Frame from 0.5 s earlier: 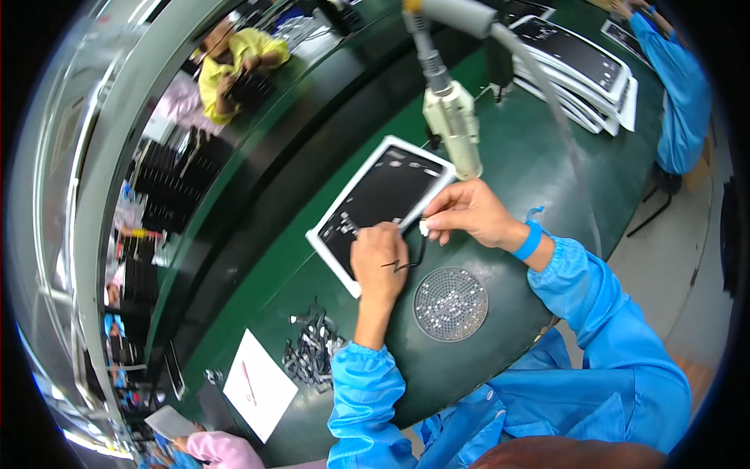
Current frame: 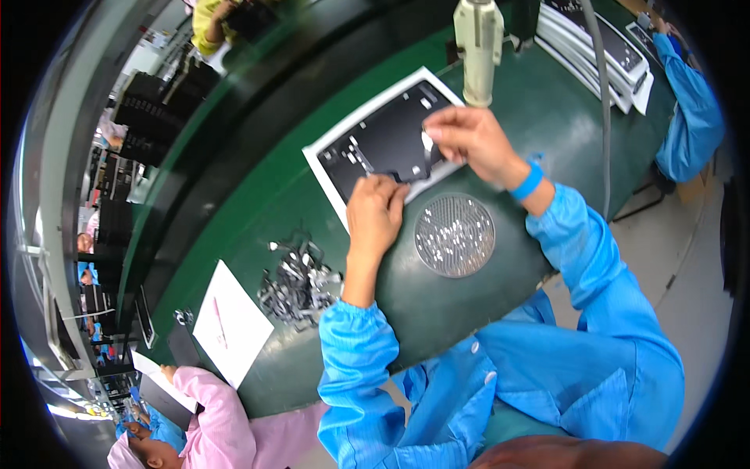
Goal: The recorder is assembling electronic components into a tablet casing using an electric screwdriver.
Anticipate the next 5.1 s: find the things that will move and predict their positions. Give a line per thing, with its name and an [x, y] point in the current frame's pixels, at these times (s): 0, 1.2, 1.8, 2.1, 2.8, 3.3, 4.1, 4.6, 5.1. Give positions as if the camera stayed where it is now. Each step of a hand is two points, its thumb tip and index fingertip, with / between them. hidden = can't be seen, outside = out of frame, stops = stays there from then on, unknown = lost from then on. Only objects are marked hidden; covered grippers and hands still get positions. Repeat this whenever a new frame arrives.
black flex ribbon cable: [422, 174] [380, 147] [405, 140] [400, 154] [399, 152] [400, 153] [407, 161] stops
pale green electric screwdriver: [478, 42] [478, 42] [478, 42] [478, 42] [478, 42] [478, 42] [487, 121] [478, 130] [468, 105]
black tablet casing with white edging: [384, 147] [398, 153] stops
left hand: [406, 194]/[400, 191] [405, 165]/[416, 183] [420, 188]/[417, 184] [421, 189]/[415, 182] [416, 190]/[418, 183] [416, 192]/[419, 186] [428, 203]/[430, 194] stops
right hand: [432, 136]/[426, 130] [422, 179]/[419, 172] [435, 165]/[433, 163] [434, 173]/[434, 170] [438, 177]/[432, 176] [444, 162]/[441, 156] [439, 175]/[435, 143] [433, 182]/[429, 158] [414, 153]/[413, 129]

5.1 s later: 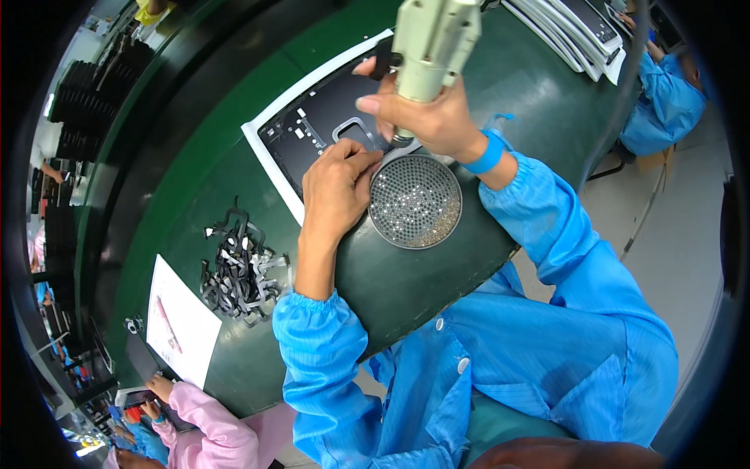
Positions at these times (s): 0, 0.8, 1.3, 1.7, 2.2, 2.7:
pale green electric screwdriver: [431, 53] [398, 60] [453, 61] [437, 73] [459, 57] [386, 61]
right hand: [365, 107]/[363, 80] [351, 116]/[350, 92] [381, 117]/[374, 77] [384, 132]/[379, 102] [380, 111]/[376, 82] [340, 118]/[336, 92]

